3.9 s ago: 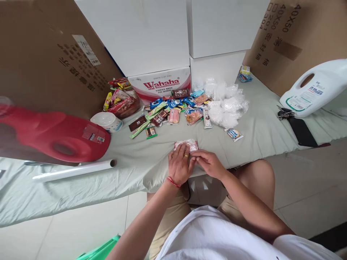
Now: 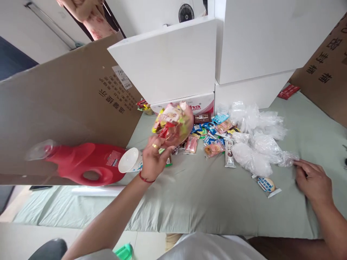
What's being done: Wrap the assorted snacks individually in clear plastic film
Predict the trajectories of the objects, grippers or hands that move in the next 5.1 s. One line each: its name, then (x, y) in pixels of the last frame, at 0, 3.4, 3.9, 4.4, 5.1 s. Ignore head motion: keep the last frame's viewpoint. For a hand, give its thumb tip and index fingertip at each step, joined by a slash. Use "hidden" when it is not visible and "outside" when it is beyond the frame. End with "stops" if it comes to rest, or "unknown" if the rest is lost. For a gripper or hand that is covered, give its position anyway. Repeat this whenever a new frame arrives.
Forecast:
translucent red bowl: (176, 127) (294, 97) stops
clear plastic tub: (145, 108) hidden (139, 116) (171, 118) (226, 156)

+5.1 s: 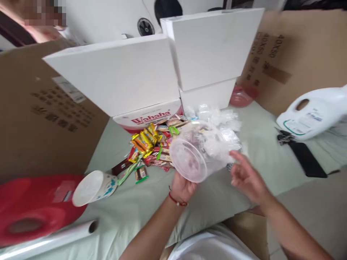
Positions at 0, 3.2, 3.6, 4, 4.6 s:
clear plastic tub: (196, 152) (243, 100) stops
white paper cup: (95, 188) (193, 206) (193, 202) (193, 199) (198, 203)
white wad of plastic: hidden (191, 206) (194, 190) (203, 166) (205, 123)
left hand: (189, 159)/(191, 160) (184, 225)/(194, 225) (187, 218)/(196, 216) (183, 214)/(192, 211) (188, 220)/(197, 221)
right hand: (231, 177)/(231, 157) (203, 208)/(195, 203) (197, 198)/(193, 193) (203, 177)/(198, 160) (221, 212)/(208, 203)

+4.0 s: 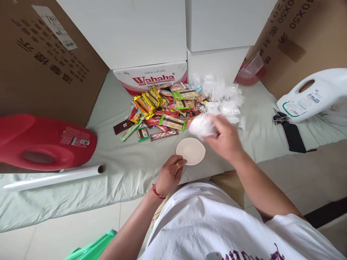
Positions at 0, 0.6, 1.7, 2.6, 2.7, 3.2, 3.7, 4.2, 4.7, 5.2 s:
clear plastic tub: (252, 67) (252, 67) (257, 48) hidden hidden hidden hidden hidden hidden hidden
white wad of plastic: (202, 126) (208, 92) stops
clear plastic film sheet: (242, 123) (242, 123) (242, 123) (253, 122) (252, 122) (199, 145) (198, 146) (193, 148) (190, 144) (193, 159)
left hand: (180, 164)/(189, 163) (185, 166)/(193, 167) (162, 165)/(162, 155) (159, 165)/(160, 160) (161, 163)/(163, 160) (196, 142)/(195, 149) (190, 144)/(192, 147) (189, 148)/(189, 148) (182, 144)/(181, 145) (194, 152)/(187, 155)
right hand: (202, 133)/(200, 118) (214, 160)/(204, 154) (261, 63)/(263, 55) (250, 119)/(250, 120) (253, 120)/(253, 121) (200, 141)/(203, 144) (201, 144)/(201, 145) (198, 151)/(202, 150) (201, 149)/(205, 152) (197, 163)/(199, 161)

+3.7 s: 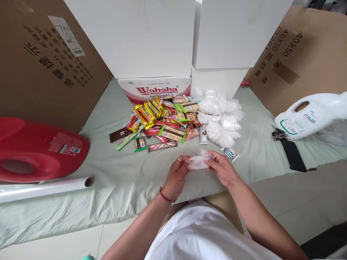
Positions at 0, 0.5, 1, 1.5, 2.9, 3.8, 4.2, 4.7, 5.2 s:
clear plastic film sheet: (199, 162) (194, 163) (190, 158) (194, 177) (194, 167) (209, 176) (203, 180) (200, 179) (202, 173)
left hand: (191, 159)/(192, 162) (189, 163)/(189, 163) (182, 158)/(181, 158) (195, 168)/(187, 170) (186, 177)/(182, 174) (204, 181)/(201, 180) (195, 180)/(192, 180) (197, 167)/(193, 166) (195, 172)/(192, 169)
right hand: (202, 160)/(202, 160) (199, 167)/(203, 165) (202, 165)/(205, 167) (197, 180)/(200, 177) (202, 170)/(206, 168) (211, 170)/(214, 171) (212, 176)/(214, 178) (203, 189)/(200, 192) (207, 177)/(211, 162)

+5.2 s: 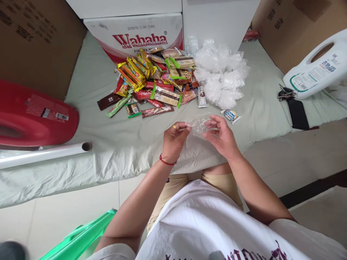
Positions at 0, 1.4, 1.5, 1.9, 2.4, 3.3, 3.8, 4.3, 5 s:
clear plastic film sheet: (199, 127) (185, 135) (189, 136) (186, 129) (194, 126) (192, 137) (195, 135) (182, 144) (187, 142)
left hand: (192, 128)/(188, 127) (171, 122)/(166, 128) (176, 124)/(171, 130) (166, 122)/(164, 131) (158, 121)/(157, 130) (171, 132)/(159, 112) (180, 132)/(175, 136) (161, 141)/(155, 137) (163, 123)/(163, 130)
right hand: (205, 132)/(209, 119) (198, 158)/(193, 157) (201, 141)/(198, 141) (200, 124)/(201, 130) (224, 123)/(226, 126) (197, 137)/(200, 138) (204, 141)/(203, 135) (205, 128)/(207, 130) (218, 124)/(219, 125)

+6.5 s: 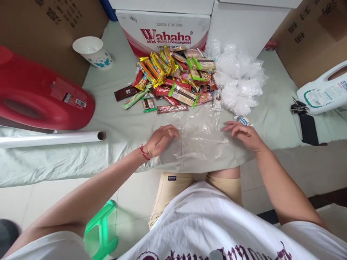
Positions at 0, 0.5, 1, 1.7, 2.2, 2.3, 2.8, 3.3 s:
clear plastic film sheet: (201, 135) (202, 140) (209, 135) (203, 141) stops
green-ended snack bar: (183, 95) (183, 95) (183, 95) (182, 93) (198, 140) stops
green-ended snack bar: (203, 65) (203, 65) (203, 65) (203, 65) (203, 65) (203, 65) (209, 76) (200, 137)
left hand: (173, 134)/(177, 140) (175, 142)/(175, 131) (179, 131)/(181, 125) (184, 133)/(181, 119) (183, 132)/(181, 119) stops
right hand: (231, 133)/(230, 137) (228, 152)/(220, 152) (181, 173)/(173, 162) (187, 100)/(187, 91) (203, 142)/(196, 133) (198, 124)/(195, 118) (210, 76)/(214, 80) (205, 140)/(204, 123)

